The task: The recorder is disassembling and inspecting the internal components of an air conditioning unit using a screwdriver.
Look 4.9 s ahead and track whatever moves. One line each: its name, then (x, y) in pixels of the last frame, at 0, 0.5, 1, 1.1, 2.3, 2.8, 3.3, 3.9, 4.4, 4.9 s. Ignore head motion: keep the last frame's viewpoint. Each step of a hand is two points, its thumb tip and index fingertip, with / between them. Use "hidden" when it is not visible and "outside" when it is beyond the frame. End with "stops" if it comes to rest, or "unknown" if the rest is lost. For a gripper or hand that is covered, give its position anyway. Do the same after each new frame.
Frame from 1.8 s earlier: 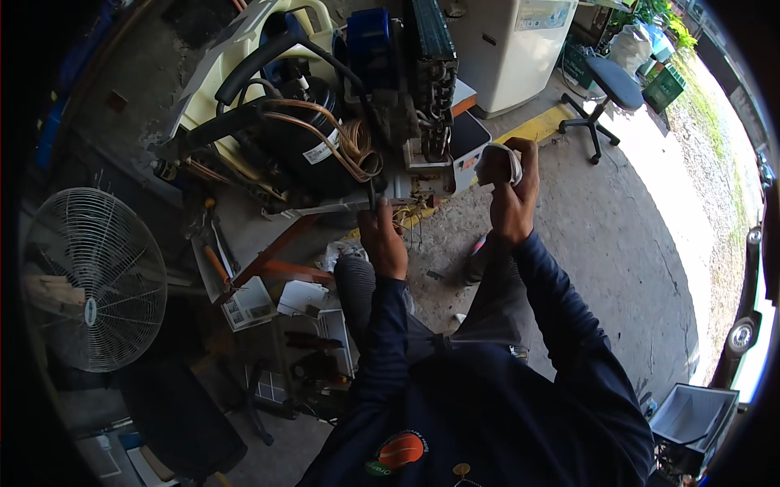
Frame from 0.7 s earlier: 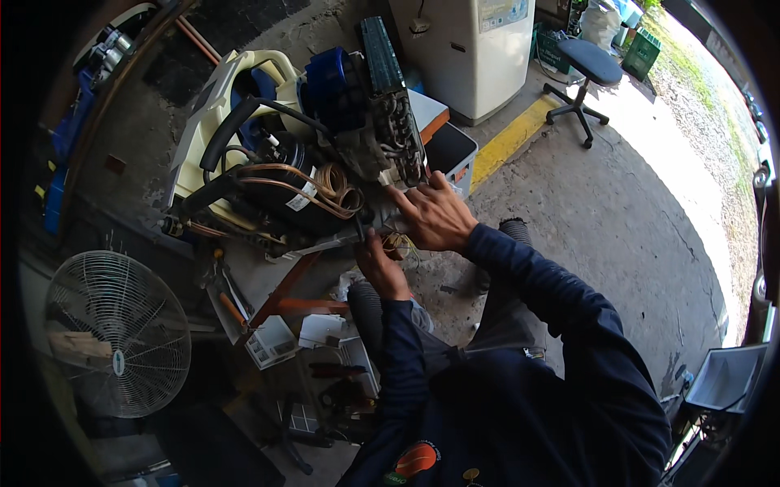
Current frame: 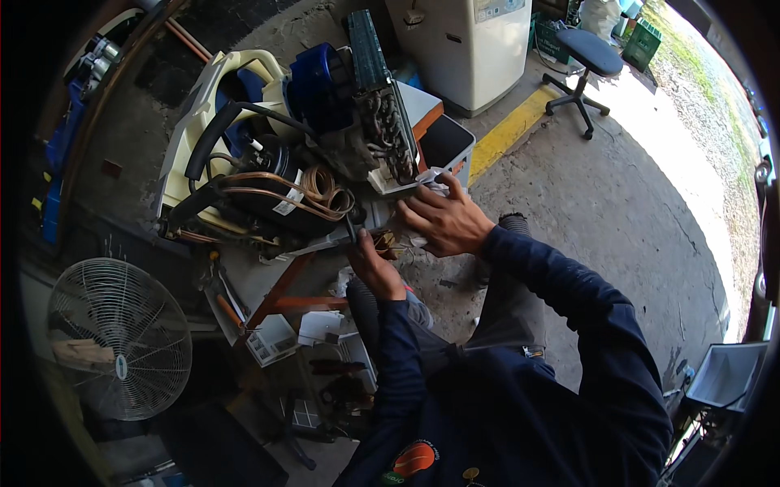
dirty white rag: (429, 195) (470, 180) (424, 193) (409, 205) (421, 208) (474, 258) (453, 291) (442, 272) (454, 272) (452, 266)
left hand: (360, 231)/(373, 234) (358, 233)/(369, 234) (354, 231)/(369, 234) (352, 228)/(369, 231) (368, 231)/(379, 238) (429, 269)/(439, 270) (433, 271)/(453, 269) (434, 255)/(447, 249) (453, 264)/(458, 257) (438, 270)/(444, 263)
right hand: (423, 229)/(401, 204) (464, 171)/(449, 161) (444, 204)/(443, 176) (418, 216)/(407, 191) (415, 213)/(406, 190) (481, 235)/(466, 230) (452, 244)/(455, 249) (444, 248)/(443, 252) (460, 240)/(448, 249) (445, 262)/(440, 267)

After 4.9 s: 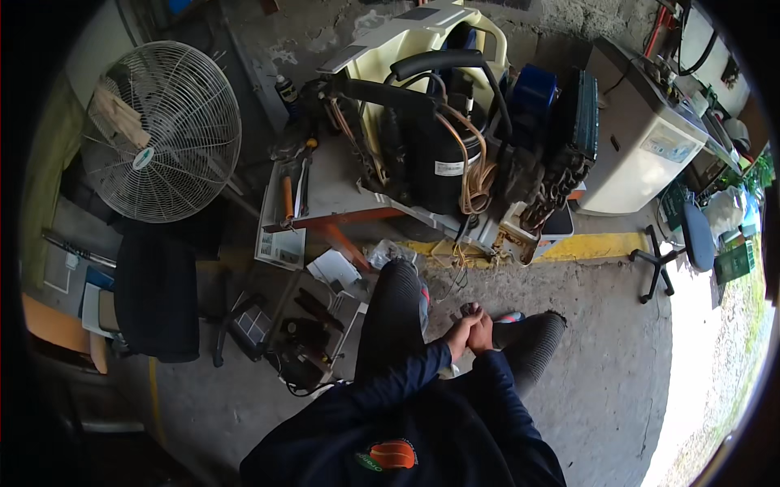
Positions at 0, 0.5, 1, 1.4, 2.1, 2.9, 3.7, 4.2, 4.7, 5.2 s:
dirty white rag: (470, 312) (471, 318) (421, 317) (344, 152) (356, 151) (356, 151) (356, 151) (356, 151) hidden hidden
metal control box with capacitor and wires: (299, 369) (299, 369) (299, 369) (299, 369) (299, 369) (302, 359) (274, 377) (289, 356) (490, 306) (563, 293)
left hand: (470, 308)/(478, 307) (473, 302)/(484, 306) (401, 298)/(413, 306) (294, 152)/(299, 148) (330, 363)/(335, 370) (288, 340)/(275, 358) (252, 359)/(244, 371) (296, 344)/(265, 316) (515, 340)/(511, 253) (600, 279)/(597, 222)
right hand: (479, 306)/(470, 306) (485, 314)/(464, 313) (509, 317)/(502, 314) (488, 323)/(486, 322) (482, 316)/(479, 310) (489, 327)/(489, 321) (478, 322)/(476, 316) (334, 372)/(321, 327) (491, 357)/(513, 337) (580, 331)/(594, 317)

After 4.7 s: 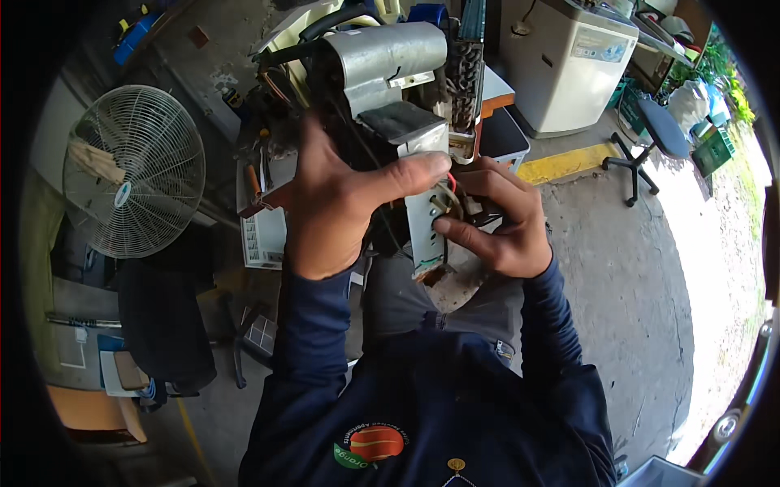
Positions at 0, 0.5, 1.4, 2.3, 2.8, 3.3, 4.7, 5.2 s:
metal control box with capacitor and wires: (402, 152) (487, 142) (462, 157) (460, 161) (460, 169) (460, 168) (436, 94) (468, 91)
left hand: (427, 161)/(397, 100) (501, 103)/(483, 69) (498, 133)/(477, 109) (499, 140)/(466, 106) (499, 151)/(471, 117) (499, 153)/(468, 118) (488, 108)/(436, 35) (513, 68)/(463, 25)
right hand: (443, 224)/(454, 195) (532, 184)/(541, 167) (523, 176)/(533, 161) (499, 211)/(504, 201) (499, 194)/(499, 185) (498, 215)/(496, 204) (496, 222)/(508, 196) (490, 148)/(499, 119)

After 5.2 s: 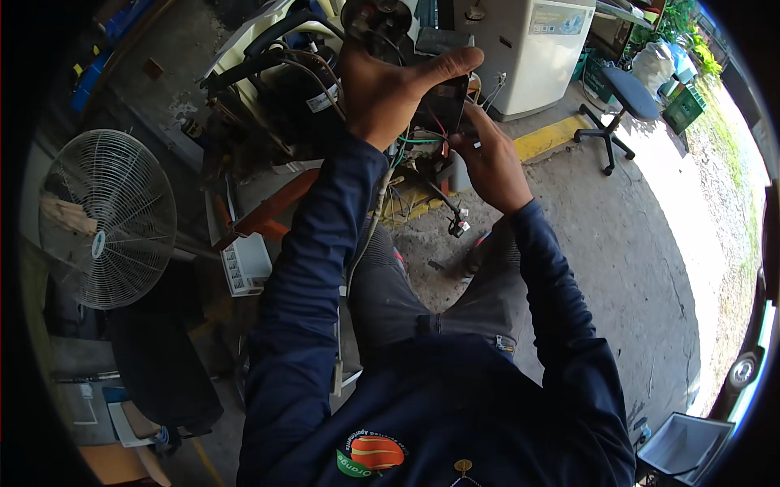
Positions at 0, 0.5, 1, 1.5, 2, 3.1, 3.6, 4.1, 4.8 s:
metal control box with capacitor and wires: (427, 85) (412, 101) (401, 102) (401, 98) (402, 103) (389, 103) (401, 111) (415, 113) (397, 100)
left hand: (471, 53)/(412, 16) (463, 87)/(418, 43) (445, 78)/(396, 45) (437, 69)/(385, 37) (437, 80)/(391, 46) (428, 63)/(339, 26) (426, 64)/(331, 25) (388, 81)/(348, 27) (400, 71)/(332, 22)
right hand: (457, 140)/(463, 109) (443, 149)/(448, 127) (438, 145)/(443, 124) (438, 143)/(444, 124) (439, 145)/(444, 127) (451, 157)/(447, 147) (440, 109)/(448, 88) (441, 103)/(438, 68) (490, 132)/(490, 117)

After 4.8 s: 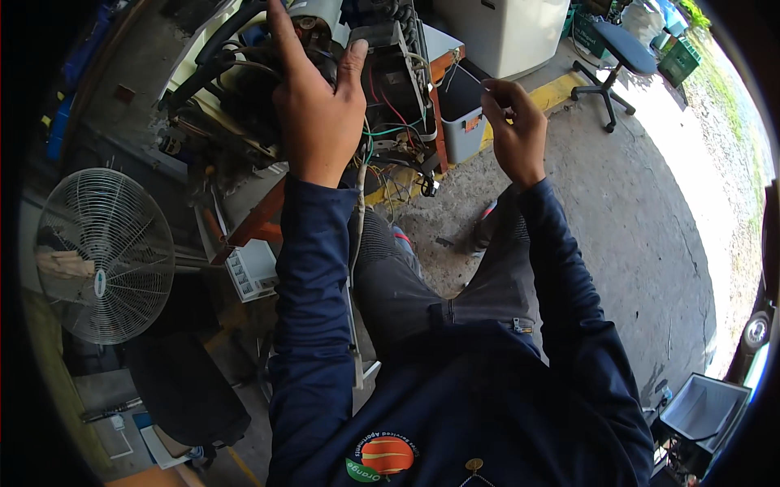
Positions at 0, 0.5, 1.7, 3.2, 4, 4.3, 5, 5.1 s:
metal control box with capacitor and wires: (380, 79) (374, 72) (375, 73) (389, 62) stops
left hand: (373, 49)/(284, 8) (326, 55)/(286, 15) (305, 54)/(277, 20) (375, 202)/(376, 200) (349, 313)/(347, 310) (345, 358)/(346, 359) (221, 183)/(219, 187) (224, 178)/(220, 184)
right hand: (487, 103)/(484, 87) (482, 128)/(477, 115) (473, 70)/(469, 64) (467, 199)/(463, 195) (483, 203)/(478, 199) (483, 203)/(477, 199) (480, 212)/(478, 206) (478, 213)/(476, 206)

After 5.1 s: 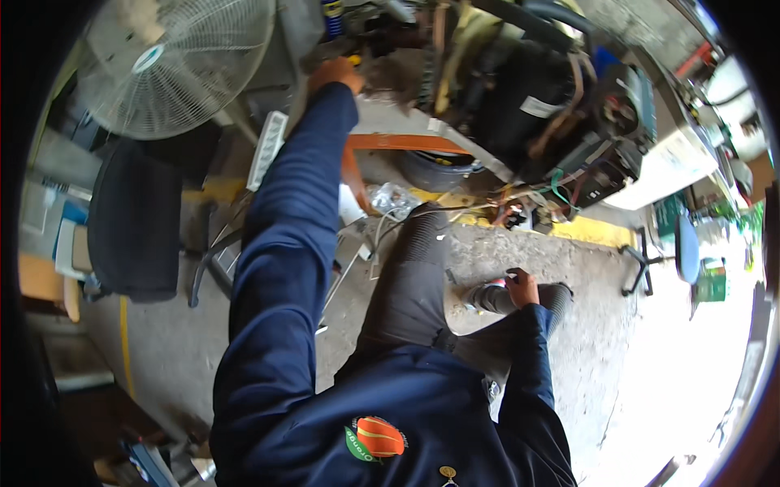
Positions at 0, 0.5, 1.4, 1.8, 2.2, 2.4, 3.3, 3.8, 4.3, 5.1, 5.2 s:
long screwdriver with black and yellow handle: (353, 61) (328, 47) (415, 325) (412, 289) stops
left hand: (350, 76)/(339, 76) (318, 76)/(316, 83) (382, 333)/(382, 335) (306, 325)/(305, 323) (310, 320)/(307, 320) (310, 319)/(306, 319) (303, 320)/(300, 315) (296, 324)/(290, 325) (310, 317)/(299, 316) (314, 315)/(307, 310) (312, 317)/(305, 312)
right hand: (506, 279)/(507, 272) (511, 278)/(512, 272) (433, 325)/(438, 317) (426, 295)/(436, 291) stops

